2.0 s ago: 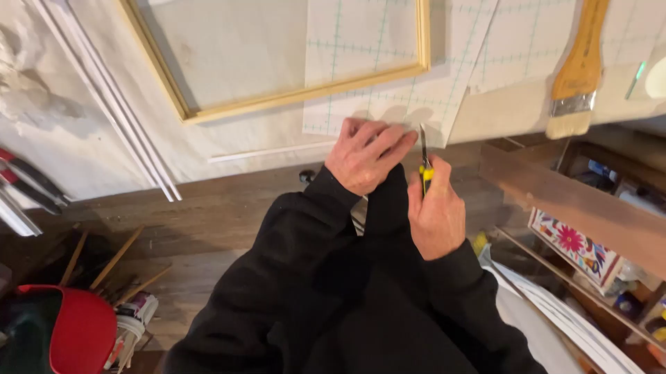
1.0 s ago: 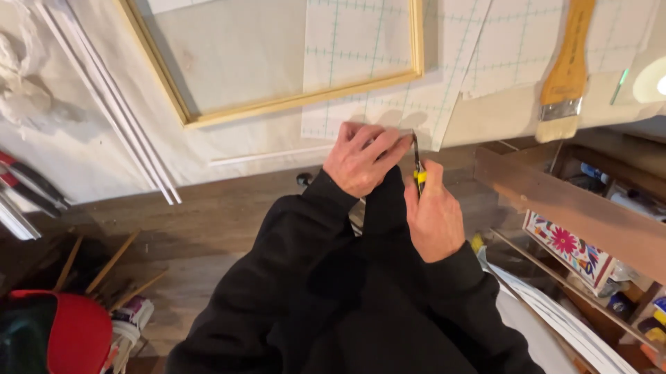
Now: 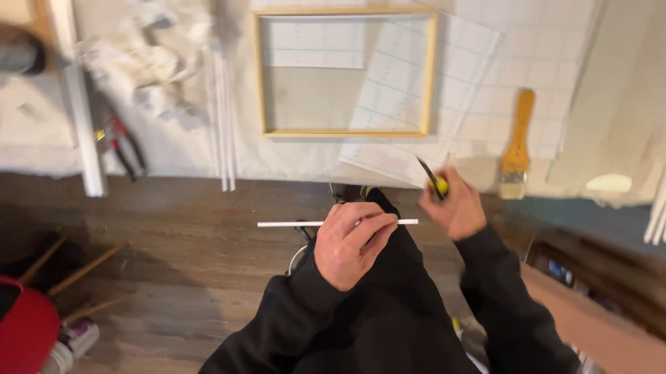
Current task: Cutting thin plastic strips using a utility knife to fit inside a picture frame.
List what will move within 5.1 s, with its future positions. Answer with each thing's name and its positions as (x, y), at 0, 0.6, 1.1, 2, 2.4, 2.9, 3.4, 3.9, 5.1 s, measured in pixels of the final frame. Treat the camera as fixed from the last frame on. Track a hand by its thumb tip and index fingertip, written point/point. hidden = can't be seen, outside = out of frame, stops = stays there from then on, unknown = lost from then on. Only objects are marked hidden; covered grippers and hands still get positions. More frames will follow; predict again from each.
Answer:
yellow and black utility knife: (438, 185) (322, 194) (317, 251) (310, 291) (294, 320) (262, 353) (250, 364) (253, 362) (284, 336)
thin white plastic strip: (338, 222) (175, 339) (222, 300) (201, 331) (201, 334) (188, 312) (177, 308) (165, 317) (165, 346)
left hand: (391, 226)/(391, 217) (178, 321)/(164, 321) (159, 323)/(153, 316) (252, 323)/(236, 314) (252, 337)/(236, 328) (241, 347)/(226, 341) (233, 354)/(216, 350) (226, 360)/(208, 357) (239, 361)/(226, 351)
right hand: (425, 187)/(438, 175) (312, 202)/(316, 194) (304, 273)/(294, 255) (282, 299)/(274, 283) (286, 315)/(269, 309) (261, 336)/(238, 328) (263, 333)/(228, 334) (262, 337)/(239, 336) (280, 322)/(265, 329)

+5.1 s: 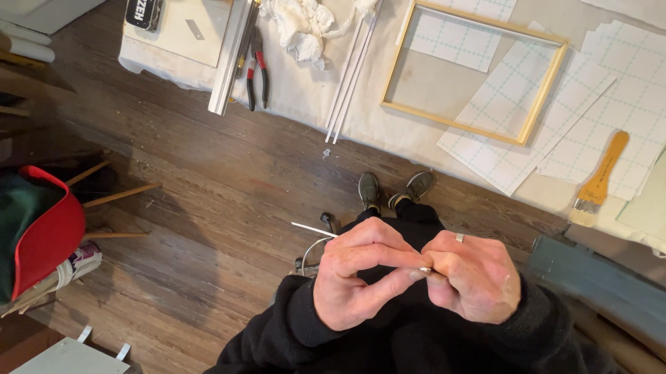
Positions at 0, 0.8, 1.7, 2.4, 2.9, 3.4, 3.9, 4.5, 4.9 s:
yellow and black utility knife: (437, 275) (476, 260) (503, 248) (500, 238) (497, 229) (494, 227) (491, 228) (491, 236) (489, 236)
thin white plastic strip: (356, 244) (404, 228) (449, 175) (448, 173) (448, 173) (448, 173) (445, 175) (440, 174) (438, 174)
left hand: (419, 276)/(421, 261) (470, 257)/(480, 246) (481, 205)/(505, 196) (485, 207)/(507, 199) (487, 211)/(510, 203) (486, 210)/(508, 203) (483, 214)/(504, 204) (480, 211)/(501, 202) (477, 212)/(499, 204)
right hand: (427, 265)/(428, 263) (466, 258)/(465, 258) (492, 243)/(508, 235) (492, 238)/(514, 223) (487, 234)/(509, 216) (485, 234)/(506, 216) (480, 235)/(502, 218) (471, 236)/(499, 218) (471, 238)/(496, 218)

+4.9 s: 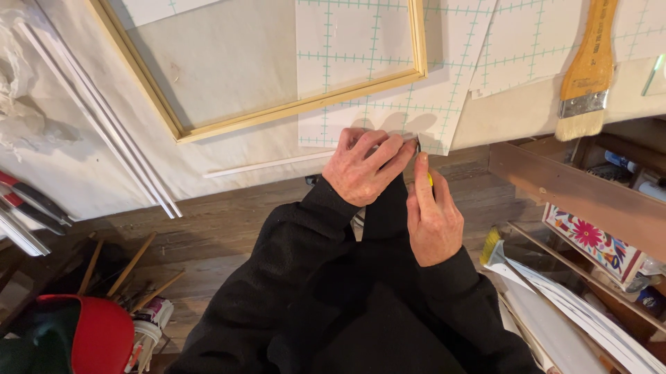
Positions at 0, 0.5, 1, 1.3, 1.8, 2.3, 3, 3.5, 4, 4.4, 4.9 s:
yellow and black utility knife: (429, 179) (430, 179) (428, 177) (430, 180) (426, 180) (429, 180) (442, 154) (536, 210) (586, 259) (428, 196) (503, 253)
thin white plastic strip: (315, 156) (317, 156) (311, 155) (311, 156) (313, 156) (313, 156) (316, 163) (307, 169) (334, 188) (349, 306) (343, 223)
left hand: (395, 162)/(411, 139) (395, 163)/(408, 140) (395, 165)/(408, 141) (394, 163)/(407, 141) (394, 166)/(407, 142) (395, 165)/(409, 142) (394, 163)/(405, 142) (382, 170)/(394, 150) (377, 175)/(376, 172) (325, 309)/(321, 312) (401, 243)/(416, 223)
right hand: (412, 191)/(422, 154) (413, 191)/(422, 155) (412, 191)/(420, 151) (414, 192)/(420, 152) (411, 189)/(418, 155) (413, 190)/(422, 152) (424, 154)/(437, 124) (498, 204)/(528, 186) (572, 241)/(586, 241) (407, 194)/(416, 182) (462, 241)/(477, 230)

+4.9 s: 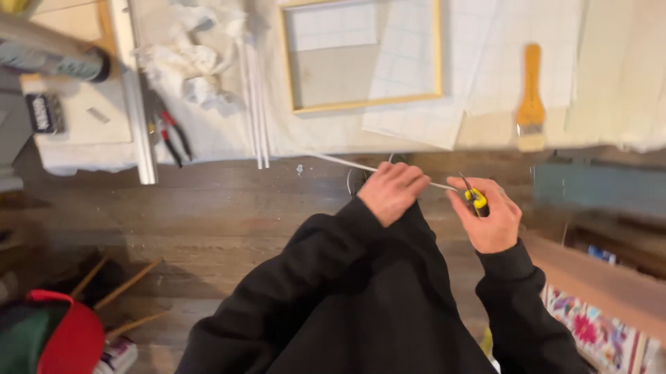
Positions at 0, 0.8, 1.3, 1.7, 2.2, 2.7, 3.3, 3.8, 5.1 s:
yellow and black utility knife: (476, 198) (437, 119) (441, 116) (447, 115) (477, 103) (469, 114) (471, 102) (368, 28) (448, 99)
thin white plastic strip: (380, 171) (346, 131) (362, 131) (369, 129) (383, 123) (382, 126) (377, 125) hidden hidden
light wooden picture frame: (362, 50) (362, 50) (362, 50) (362, 50) (362, 50) (362, 50) (371, 59) (355, 85) (377, 68)
left hand: (413, 193)/(425, 179) (387, 134)/(390, 111) (335, 154)/(334, 129) (323, 151)/(323, 133) (328, 143)/(331, 128) (329, 141)/(332, 129) (327, 144)/(327, 131) (395, 143)/(366, 144) (347, 115)/(319, 85)
right hand: (452, 192)/(463, 181) (424, 121)/(427, 111) (425, 119)/(428, 109) (435, 118)/(437, 108) (465, 110)/(466, 99) (454, 121)/(464, 109) (454, 118)/(457, 98) (359, 50)/(361, 23) (423, 103)/(437, 97)

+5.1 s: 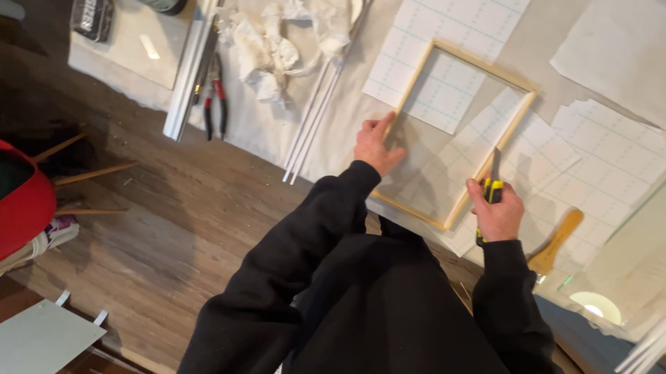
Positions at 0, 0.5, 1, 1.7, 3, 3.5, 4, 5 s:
yellow and black utility knife: (492, 191) (499, 208) (499, 218) (451, 249) (475, 262) (474, 240) (464, 237) (459, 229)
thin white plastic strip: (315, 109) (308, 105) (349, 129) (390, 172) (404, 210) (406, 193) stops
light wooden picture frame: (453, 133) (436, 122) stops
left hand: (400, 152)/(392, 113) (296, 120)/(292, 118) (338, 144)/(338, 144) (395, 198)/(401, 185) (395, 212)/(401, 204) (369, 204)/(366, 190) (366, 202)/(363, 188) (419, 211)/(432, 203)
right hand: (471, 182)/(483, 182) (479, 196)/(483, 191) (477, 206)/(481, 199) (418, 239)/(420, 231) (457, 239)/(462, 231) (459, 228)/(461, 218) (448, 225)/(451, 216) (446, 223)/(449, 214)

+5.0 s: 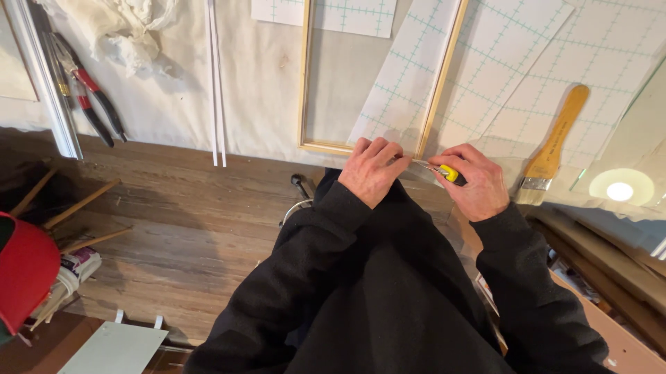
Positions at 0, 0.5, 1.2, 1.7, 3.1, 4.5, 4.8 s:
yellow and black utility knife: (448, 173) (468, 203) (422, 208) (419, 202) (416, 201) (466, 182) (464, 183)
left hand: (397, 169)/(408, 156) (395, 169)/(408, 158) (400, 176)/(415, 166) (402, 176)/(417, 165) (402, 172)/(415, 165) (398, 175)/(414, 163) (377, 161)/(383, 150)
right hand: (433, 171)/(432, 160) (455, 213)/(474, 176) (414, 216)/(430, 182) (411, 212)/(429, 176) (411, 211)/(426, 176) (443, 174)/(469, 155) (443, 175)/(467, 153)

